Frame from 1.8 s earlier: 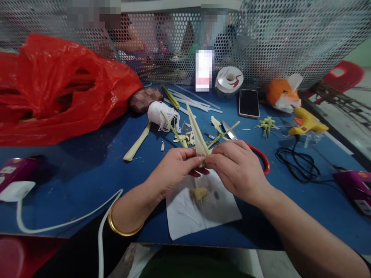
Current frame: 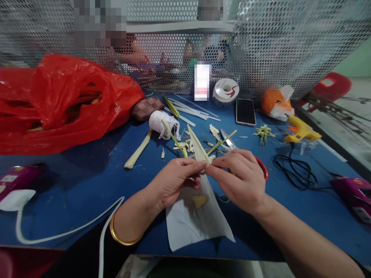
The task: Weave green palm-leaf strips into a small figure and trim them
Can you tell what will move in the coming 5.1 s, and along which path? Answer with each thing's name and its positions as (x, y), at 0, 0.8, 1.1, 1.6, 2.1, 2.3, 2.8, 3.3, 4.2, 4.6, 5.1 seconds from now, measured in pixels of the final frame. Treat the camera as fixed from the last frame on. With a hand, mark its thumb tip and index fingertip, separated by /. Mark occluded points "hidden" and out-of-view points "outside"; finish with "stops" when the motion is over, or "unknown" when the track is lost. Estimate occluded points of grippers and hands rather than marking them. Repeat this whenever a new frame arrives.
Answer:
pale tapered palm-leaf piece: (198, 149) (205, 147) (205, 146) (201, 150) (201, 153) (204, 154) (199, 151) (199, 153) (204, 146) (209, 146) (208, 151)
left hand: (211, 163)/(205, 173) (215, 170)/(214, 170) (214, 167)/(212, 171) (207, 161)/(204, 164) (210, 164)/(206, 166) (212, 164)/(209, 164) (209, 163)/(205, 163) (211, 159)/(207, 166) (211, 166)/(206, 171) (212, 164)/(211, 165) (210, 162)/(206, 163)
right hand: (214, 167)/(205, 173) (213, 162)/(214, 168) (214, 162)/(214, 170) (210, 165)/(207, 166) (215, 164)/(208, 170) (212, 166)/(208, 171) (214, 165)/(207, 169) (212, 164)/(210, 168) (210, 163)/(209, 162) (212, 159)/(213, 161) (210, 162)/(210, 163)

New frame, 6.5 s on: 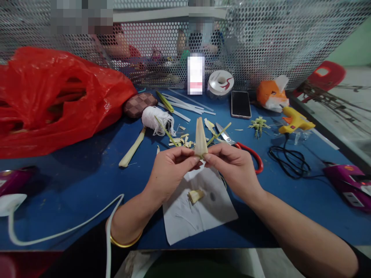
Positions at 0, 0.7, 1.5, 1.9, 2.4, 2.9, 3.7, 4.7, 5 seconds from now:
pale tapered palm-leaf piece: (201, 141) (207, 151) (202, 150) (206, 147) (204, 144) (199, 144) (195, 144) (189, 148) (183, 146)
left hand: (204, 157)/(201, 156) (201, 156)/(198, 155) (200, 156)/(195, 158) (202, 158)/(198, 157) (205, 158)/(204, 155) (200, 154)/(198, 154) (195, 150)/(198, 154) (194, 148)/(195, 153) (195, 152)/(194, 154)
right hand: (205, 155)/(204, 159) (203, 157)/(203, 161) (201, 159)/(199, 161) (202, 157)/(201, 159) (204, 156)/(207, 151) (203, 157)/(205, 150) (201, 159)/(199, 154) (201, 166)/(199, 169) (199, 167)/(198, 172)

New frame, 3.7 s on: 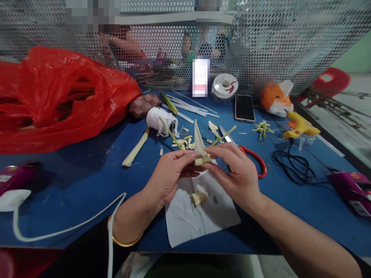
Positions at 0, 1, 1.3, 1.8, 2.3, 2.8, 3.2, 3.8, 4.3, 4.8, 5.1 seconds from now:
pale tapered palm-leaf piece: (199, 146) (194, 149) (187, 148) (183, 142) (174, 136) (173, 140) (156, 144) (140, 145) (149, 153) (154, 154) (157, 154)
scissors with red and yellow handles: (239, 148) (239, 148) (239, 148) (239, 148) (235, 149) (233, 149) (253, 162) (212, 183) (204, 182) stops
left hand: (200, 152)/(202, 156) (199, 150)/(199, 155) (200, 154)/(199, 156) (196, 150)/(194, 150) (187, 143)/(186, 142) (187, 146)/(185, 139) (180, 143)/(174, 141) (169, 135)/(161, 138) (180, 144)/(172, 149) (183, 147)/(175, 149) (185, 146)/(178, 146)
right hand: (206, 161)/(204, 156) (205, 168)/(203, 171) (203, 169)/(202, 174) (203, 169)/(200, 174) (240, 164)/(238, 154) (244, 160)/(241, 147) (253, 175)/(251, 155) (202, 202)/(207, 172) (196, 198)/(198, 170) (201, 192)/(198, 171) (201, 191)/(198, 171)

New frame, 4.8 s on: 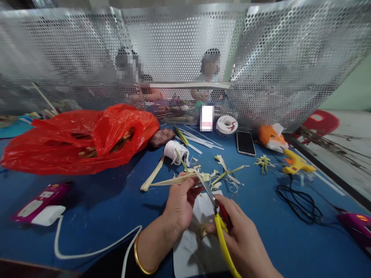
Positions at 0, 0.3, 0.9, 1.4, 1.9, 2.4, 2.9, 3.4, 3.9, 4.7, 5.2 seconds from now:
pale tapered palm-leaf piece: (177, 181) (179, 181) (179, 177) (187, 172) (190, 169) (207, 176) (213, 177) (209, 172) (209, 177) stops
scissors with red and yellow handles: (217, 210) (216, 210) (236, 207) (258, 205) (259, 206) (262, 200) stops
left hand: (200, 176)/(192, 177) (200, 176)/(195, 175) (198, 174)/(195, 174) (206, 179)/(199, 174) (208, 177)/(204, 179) (217, 197)/(217, 181) (216, 185)/(214, 186) (213, 181)/(211, 183) (214, 182)/(211, 184) (216, 186)/(213, 187) (218, 187)/(211, 184)
right hand: (213, 221)/(210, 199) (213, 219)/(210, 199) (229, 213)/(231, 194) (260, 212)/(266, 205) (264, 217)/(266, 205) (210, 191)/(217, 190) (217, 183)/(217, 178) (222, 190)/(210, 186) (219, 188)/(218, 180) (220, 189)/(215, 193) (221, 197)/(214, 197)

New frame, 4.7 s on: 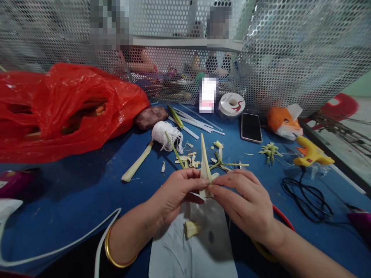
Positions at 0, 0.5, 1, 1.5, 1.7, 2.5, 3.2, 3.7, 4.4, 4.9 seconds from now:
pale tapered palm-leaf piece: (205, 169) (204, 171) (201, 166) (202, 165) (210, 164) (205, 168) (211, 161) (212, 161) (207, 161) (211, 164)
left hand: (212, 183)/(207, 182) (214, 185)/(206, 178) (214, 183)/(210, 183) (214, 183)/(214, 181) (220, 191)/(218, 181) (213, 184)/(212, 182) (219, 190)/(218, 183) (218, 192)/(218, 179) (217, 184)/(216, 184) (221, 189)/(218, 185)
right hand: (218, 188)/(210, 192) (217, 197)/(208, 197) (215, 190)/(211, 194) (216, 186)/(218, 186) (218, 184)/(220, 176) (219, 184)/(212, 188) (219, 182)/(218, 187) (219, 181)/(219, 185) (217, 183)/(216, 187) (218, 184)/(219, 189)

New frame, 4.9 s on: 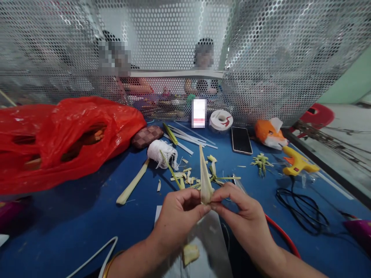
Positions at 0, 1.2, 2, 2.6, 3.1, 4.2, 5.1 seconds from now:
left hand: (214, 207)/(213, 202) (211, 200)/(209, 202) (210, 208)/(208, 204) (209, 201)/(199, 188) (211, 203)/(205, 200) (210, 200)/(208, 201) (212, 205)/(209, 211)
right hand: (212, 201)/(213, 206) (211, 201)/(210, 204) (215, 199)/(217, 200) (214, 201)/(216, 200) (218, 203)/(210, 213) (214, 200)/(212, 205) (213, 199)/(214, 206)

